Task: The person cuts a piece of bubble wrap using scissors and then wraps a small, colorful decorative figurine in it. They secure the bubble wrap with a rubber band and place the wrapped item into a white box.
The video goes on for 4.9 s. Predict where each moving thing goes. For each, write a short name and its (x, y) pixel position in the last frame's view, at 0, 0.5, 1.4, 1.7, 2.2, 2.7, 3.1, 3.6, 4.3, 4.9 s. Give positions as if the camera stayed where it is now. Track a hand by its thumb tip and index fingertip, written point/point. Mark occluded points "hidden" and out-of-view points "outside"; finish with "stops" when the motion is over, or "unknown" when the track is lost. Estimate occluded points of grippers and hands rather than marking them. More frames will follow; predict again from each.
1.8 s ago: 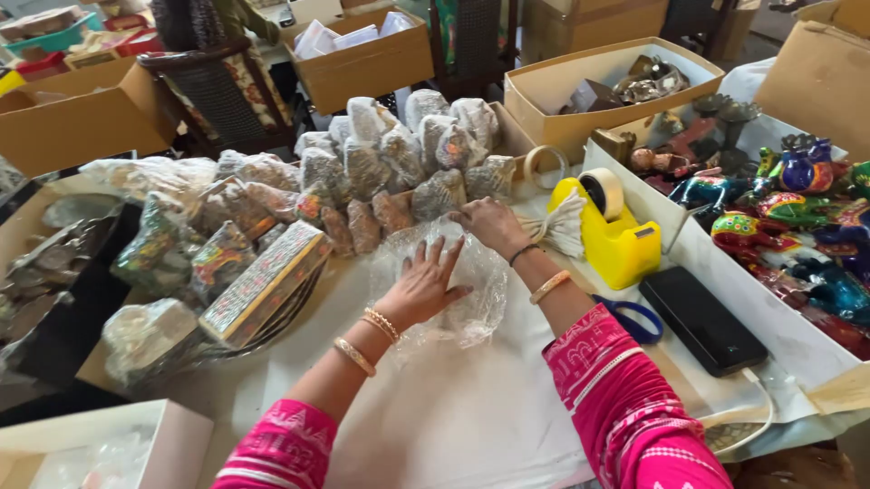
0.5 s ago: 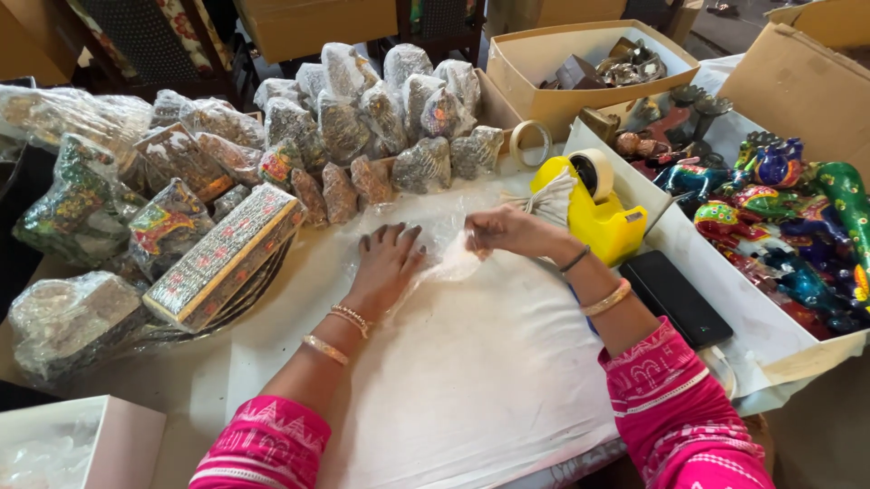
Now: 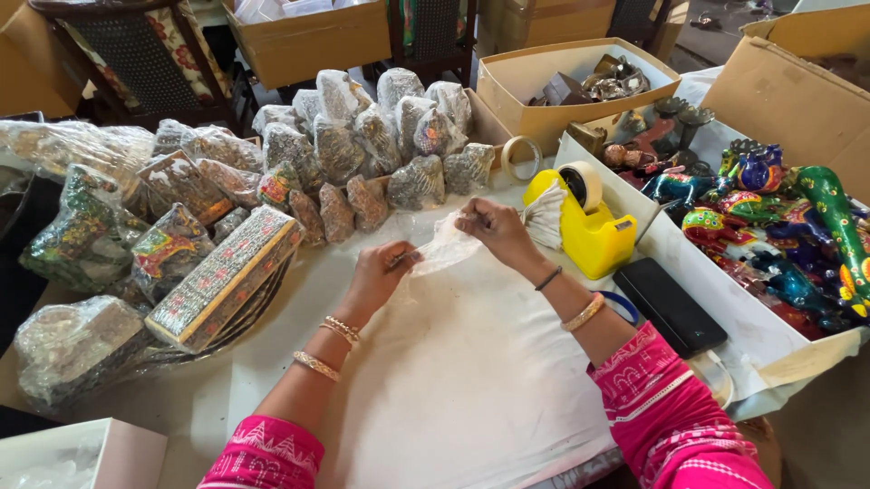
left hand: (416, 257)/(414, 254) (418, 245)/(399, 252) (432, 249)/(416, 241) (424, 243)/(411, 242) (414, 251)/(417, 242) (426, 245)/(432, 247) (423, 248)/(425, 249) (419, 250)/(427, 250) (410, 251)/(422, 234) (416, 244)/(415, 229)
right hand: (457, 224)/(464, 222) (436, 252)/(451, 239) (437, 259)/(448, 258) (433, 264)/(442, 261) (435, 271)/(448, 266) (446, 249)/(447, 236) (440, 251)/(457, 221) (438, 252)/(439, 243) (449, 235)/(446, 221) (447, 237)/(444, 249)

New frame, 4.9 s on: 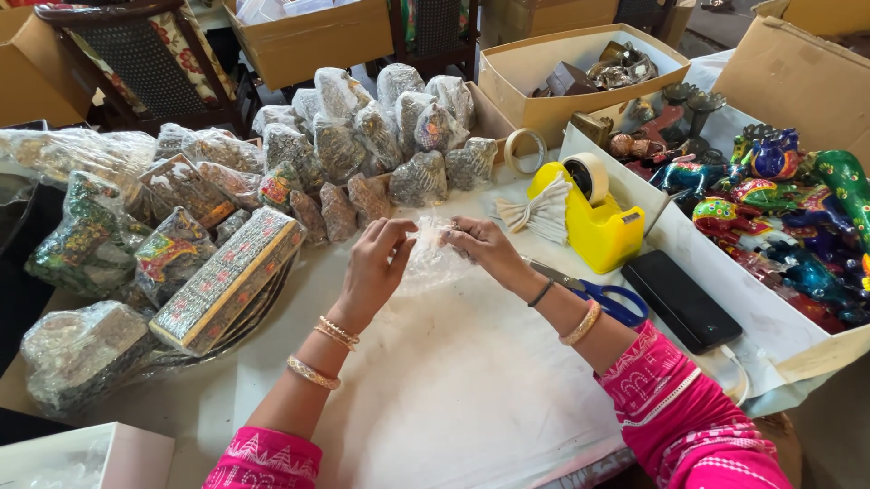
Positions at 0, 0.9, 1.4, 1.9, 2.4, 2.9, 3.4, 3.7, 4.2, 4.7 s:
clear bubble wrap sheet: (430, 254) (438, 260) (435, 272) (426, 253) (427, 233) (439, 223) (444, 322) (446, 307) (432, 308) (437, 322)
left hand: (414, 242)/(413, 227) (426, 263)/(426, 252) (420, 260)/(419, 253) (393, 237)/(392, 230) (371, 218)/(359, 211) (369, 236)/(373, 217) (404, 287)/(407, 289) (410, 290)/(414, 268) (373, 257)/(379, 243) (418, 269)/(415, 262)
right hand: (447, 234)/(444, 246) (438, 251)/(446, 237) (447, 255)/(452, 237) (448, 236)/(465, 232) (476, 206)/(472, 206) (503, 184)/(503, 185) (465, 255)/(472, 237) (478, 240)/(477, 221) (458, 255)/(469, 240) (430, 260)/(432, 245)

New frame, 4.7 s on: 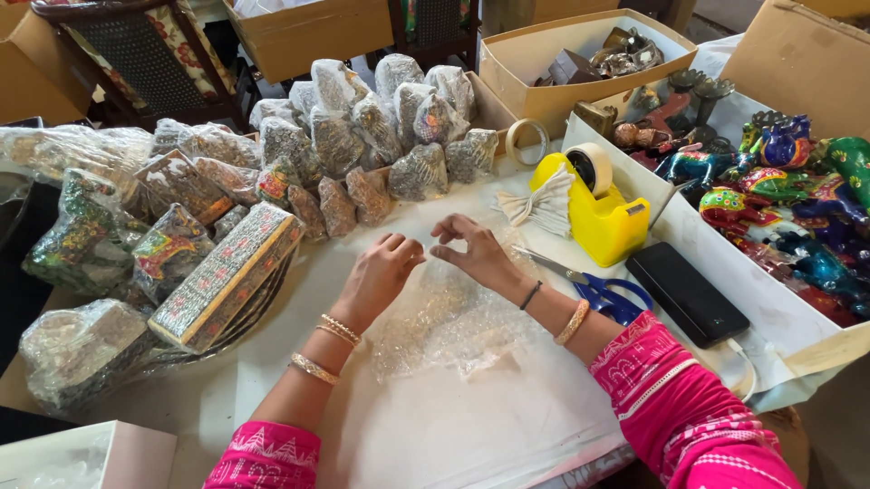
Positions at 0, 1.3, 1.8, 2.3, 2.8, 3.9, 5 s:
clear bubble wrap sheet: (442, 315) (428, 303) (443, 286) (440, 264) (434, 273) (429, 281) (407, 279)
blue-handled scissors: (587, 284) (587, 284) (587, 284) (587, 284) (587, 284) (587, 284) (535, 340)
left hand: (422, 262)/(418, 255) (347, 221)/(340, 214) (427, 278)/(418, 244) (425, 277)/(417, 240) (471, 343)/(454, 316) (410, 377)/(408, 367) (395, 372)/(388, 352)
right hand: (433, 253)/(436, 238) (457, 243)/(457, 234) (456, 250)/(455, 231) (449, 341)/(445, 338) (456, 302)/(443, 287) (468, 321)/(443, 275) (589, 322)/(579, 283)

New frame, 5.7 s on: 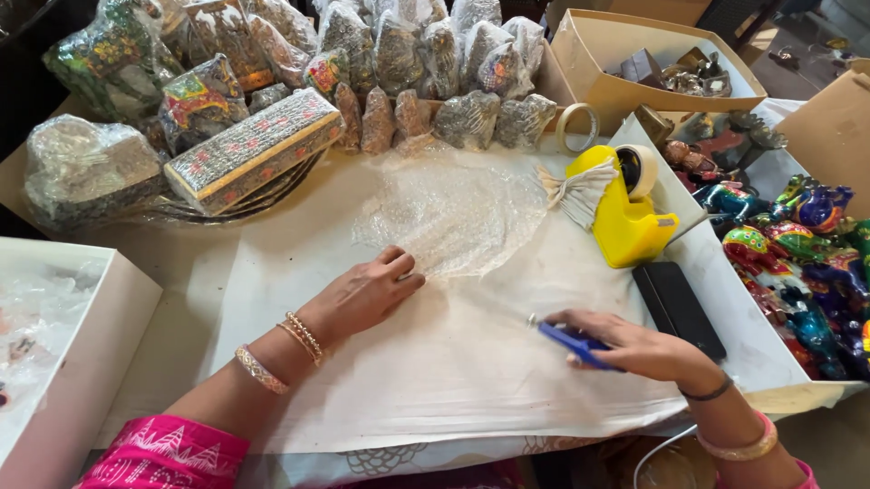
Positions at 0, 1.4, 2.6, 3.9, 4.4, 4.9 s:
clear bubble wrap sheet: (453, 215) (447, 214) (445, 218) (437, 228) stops
blue-handled scissors: (551, 330) (496, 303) (492, 309) (500, 315) (492, 323) (486, 319)
left hand: (402, 297)/(415, 282) (409, 295)/(415, 287) (402, 302)/(399, 300) (402, 295)/(402, 285) (378, 307)/(380, 303) (375, 310)/(382, 304)
right hand: (564, 362)/(546, 315) (516, 324)/(500, 313) (513, 334)/(501, 319) (510, 357)/(534, 328) (506, 344)/(529, 348) (495, 342)/(526, 345)

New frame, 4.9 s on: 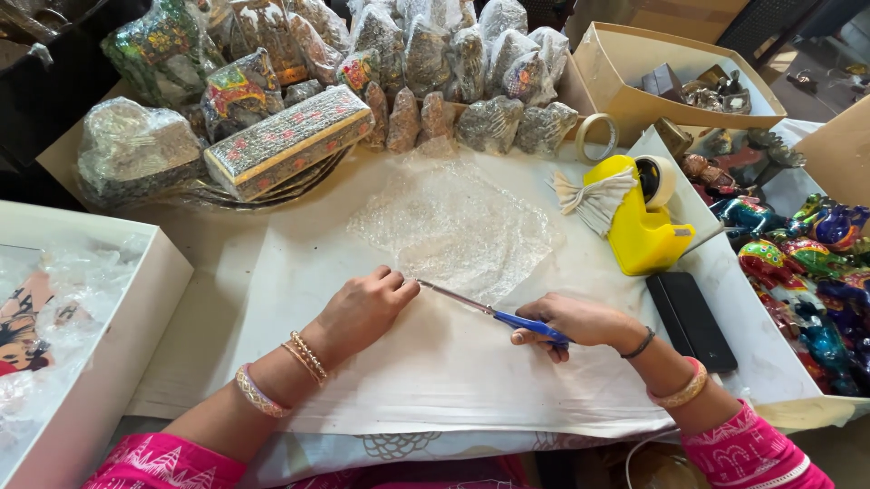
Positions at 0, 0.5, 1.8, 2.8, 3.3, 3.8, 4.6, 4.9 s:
clear bubble wrap sheet: (455, 228) (461, 231) (470, 238) (475, 251) stops
left hand: (395, 301)/(403, 295) (400, 311)/(406, 304) (416, 327)/(420, 318) (436, 350)/(438, 344) (429, 345)/(435, 338) (419, 330)/(424, 326) (414, 318)/(417, 320) (411, 319)/(416, 319)

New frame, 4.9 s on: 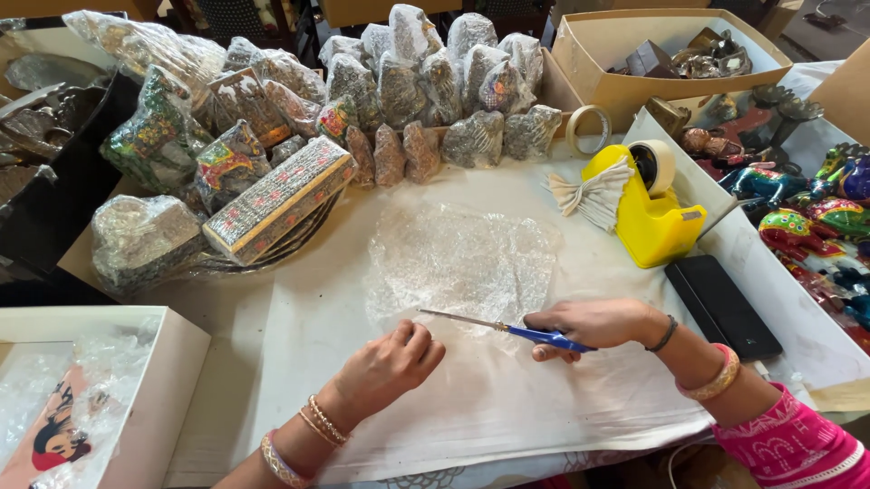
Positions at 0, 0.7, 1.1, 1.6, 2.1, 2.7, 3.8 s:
clear bubble wrap sheet: (462, 269) (459, 279) (459, 279) (459, 279) (459, 279) (477, 247) (473, 237)
blue-handled scissors: (514, 330) (524, 289) (571, 230) (582, 231) (573, 244) hidden (588, 252)
left hand: (414, 346)/(418, 346) (403, 342)/(414, 332) (175, 350)/(165, 334) (183, 337)/(134, 334) (220, 327)/(180, 301) (454, 255)/(447, 214) (472, 269)/(453, 218)
right hand: (532, 356)/(555, 346) (542, 304)/(552, 316) (577, 260)/(600, 259) (578, 250)/(605, 225) (568, 248)/(578, 228) (531, 176)/(523, 164) (526, 238)/(518, 211)

